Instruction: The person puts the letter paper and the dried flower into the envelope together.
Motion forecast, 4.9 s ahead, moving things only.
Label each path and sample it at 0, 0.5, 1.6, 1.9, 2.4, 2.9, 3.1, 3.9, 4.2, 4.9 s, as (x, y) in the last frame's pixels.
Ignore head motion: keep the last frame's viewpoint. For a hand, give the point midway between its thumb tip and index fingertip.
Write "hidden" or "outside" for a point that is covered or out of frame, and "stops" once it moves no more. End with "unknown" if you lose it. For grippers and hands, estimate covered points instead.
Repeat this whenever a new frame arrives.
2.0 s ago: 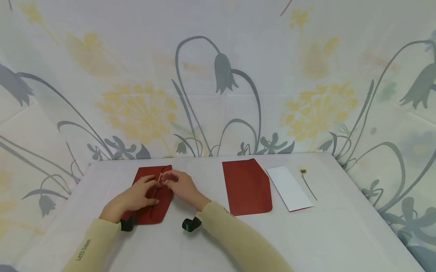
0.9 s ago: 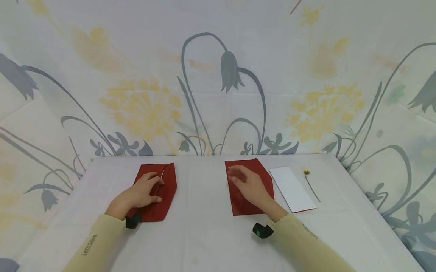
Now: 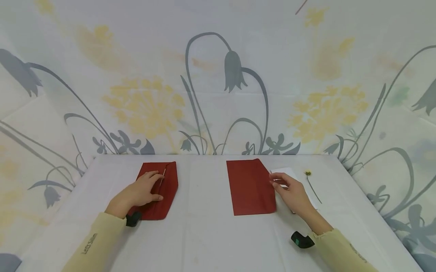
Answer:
left hand: (167, 187) (166, 187) (179, 184) (198, 193) (222, 198) (241, 194) (247, 193) (251, 192) (253, 193) (256, 191)
right hand: (272, 180) (269, 181) (268, 201) (268, 201) (264, 206) (261, 209) (262, 210) stops

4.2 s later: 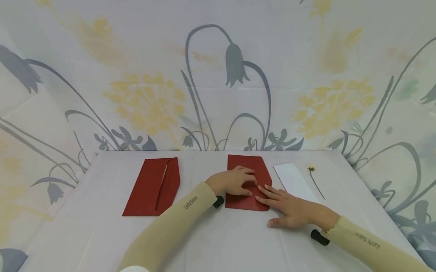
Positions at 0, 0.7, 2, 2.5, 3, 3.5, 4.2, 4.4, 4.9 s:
right hand: (263, 209) (263, 209) (265, 198) (288, 182) (307, 181) (305, 185) stops

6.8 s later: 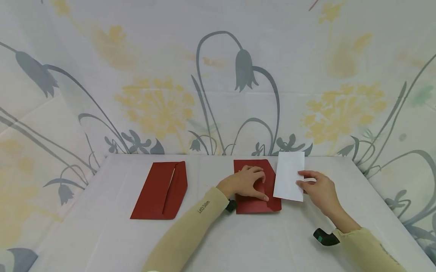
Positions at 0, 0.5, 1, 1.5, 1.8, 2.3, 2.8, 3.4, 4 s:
white folded letter paper: (290, 176) (282, 181) (277, 186) (273, 186) (271, 187) (269, 187) stops
right hand: (298, 177) (290, 184) (284, 187) (278, 187) (276, 187) (272, 188) (272, 188) (270, 188) (271, 184)

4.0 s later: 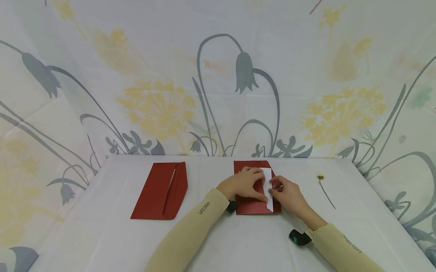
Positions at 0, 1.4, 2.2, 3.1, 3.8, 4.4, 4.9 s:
white folded letter paper: (267, 189) (262, 181) (261, 183) hidden hidden hidden hidden
right hand: (271, 186) (266, 182) (263, 177) (274, 179) (316, 179) (329, 185) (326, 191)

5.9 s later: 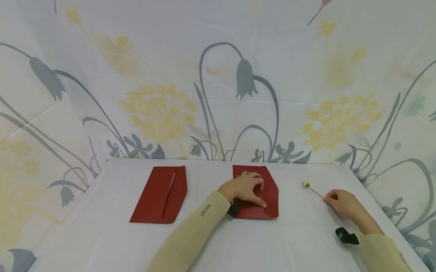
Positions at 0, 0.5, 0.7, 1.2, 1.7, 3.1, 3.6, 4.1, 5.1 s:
dried yellow flower: (319, 194) (320, 194) (314, 190) (297, 186) (276, 184) (263, 192) hidden hidden hidden
right hand: (326, 198) (322, 197) (315, 194) (294, 187) (276, 181) (261, 192) (266, 181) stops

